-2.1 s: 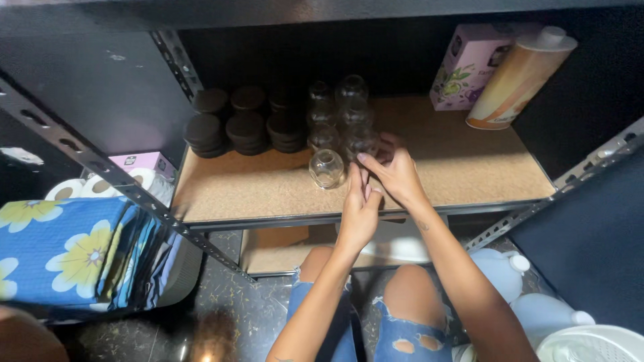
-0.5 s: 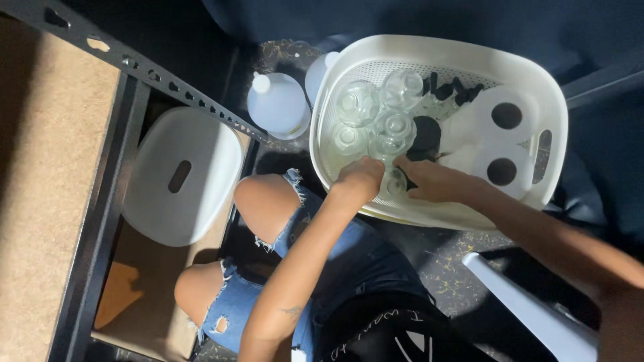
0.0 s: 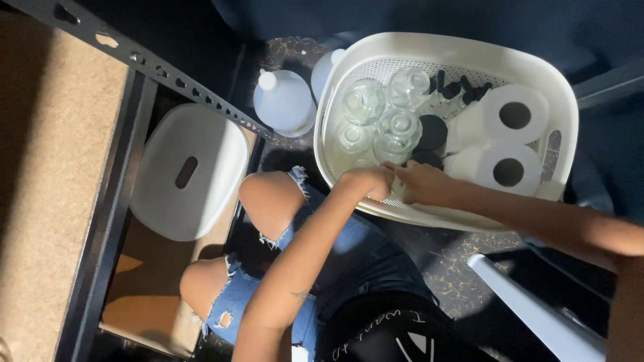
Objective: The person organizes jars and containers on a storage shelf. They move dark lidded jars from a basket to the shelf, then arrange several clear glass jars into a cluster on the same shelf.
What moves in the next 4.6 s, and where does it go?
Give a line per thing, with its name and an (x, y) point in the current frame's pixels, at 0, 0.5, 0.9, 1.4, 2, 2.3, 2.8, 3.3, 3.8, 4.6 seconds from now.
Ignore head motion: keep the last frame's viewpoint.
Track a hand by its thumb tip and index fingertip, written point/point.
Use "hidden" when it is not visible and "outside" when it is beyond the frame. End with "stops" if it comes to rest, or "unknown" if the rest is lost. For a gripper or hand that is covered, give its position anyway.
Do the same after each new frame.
large round clear glass jar: (396, 186) (403, 184) (402, 174) (243, 187) outside outside outside outside outside (7, 315)
left hand: (375, 190)/(378, 188) (396, 201)/(396, 178) (393, 197)/(387, 171) (254, 251)/(170, 191) outside outside outside outside outside (304, 171)/(287, 138)
right hand: (403, 202)/(388, 164) (405, 204)/(393, 162) (390, 204)/(384, 156) (260, 226)/(255, 148) outside outside outside outside outside (368, 127)/(361, 74)

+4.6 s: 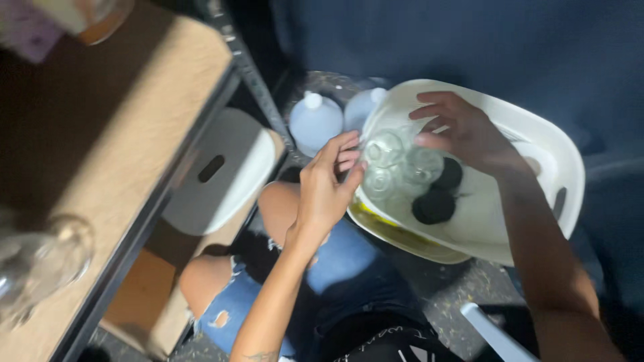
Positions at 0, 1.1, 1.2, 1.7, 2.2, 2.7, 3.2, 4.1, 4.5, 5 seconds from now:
round clear glass jar: (413, 139) (443, 121) (445, 117) (442, 105) (232, 119) outside outside outside outside outside
left hand: (362, 165)/(355, 135) (426, 138)/(431, 107) (427, 136)/(431, 102) (434, 131)/(434, 80) (275, 136)/(221, 85) (14, 163)/outside outside outside outside (54, 148)/(51, 135)
right hand: (419, 141)/(419, 100) (444, 146)/(447, 114) (446, 143)/(449, 109) (438, 129)/(449, 87) (301, 126)/(289, 50) (46, 162)/(4, 94) outside outside outside (94, 135)/(65, 87)

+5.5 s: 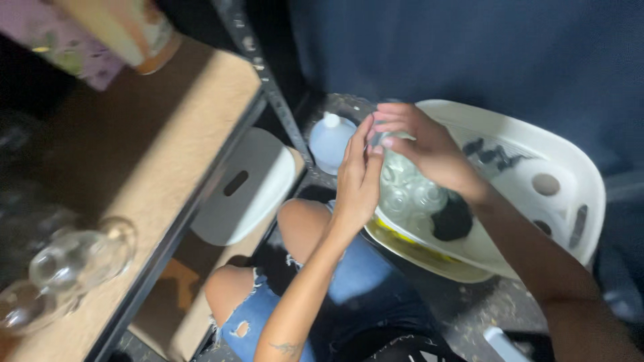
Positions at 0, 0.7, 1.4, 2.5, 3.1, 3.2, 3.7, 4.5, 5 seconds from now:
small round clear glass jar: hidden (415, 219) (416, 214) (174, 243) outside outside (44, 356) (42, 351) (41, 348)
left hand: (376, 148)/(369, 116) (405, 212)/(401, 207) (404, 208)/(408, 206) (179, 290)/(126, 242) outside outside/(12, 361) outside/(12, 354) (67, 358)/(11, 346) (68, 355)/(14, 345)
right hand: (387, 138)/(385, 103) (425, 226)/(402, 211) (425, 224)/(417, 217) (212, 261)/(170, 204) outside/(7, 353) outside/(11, 348) (75, 359)/(18, 337) (65, 358)/(15, 334) (67, 352)/(7, 334)

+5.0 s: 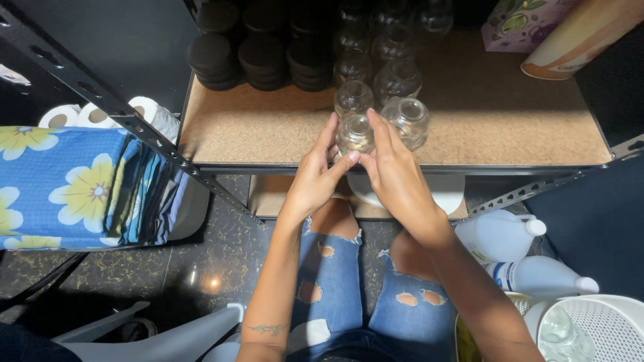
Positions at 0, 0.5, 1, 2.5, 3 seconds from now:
left hand: (360, 155)/(337, 114) (355, 151)/(338, 111) (358, 163)/(328, 115) (591, 320)/(624, 322) (609, 344)/(627, 353)
right hand: (365, 153)/(370, 112) (358, 153)/(366, 112) (370, 165)/(380, 119) outside outside

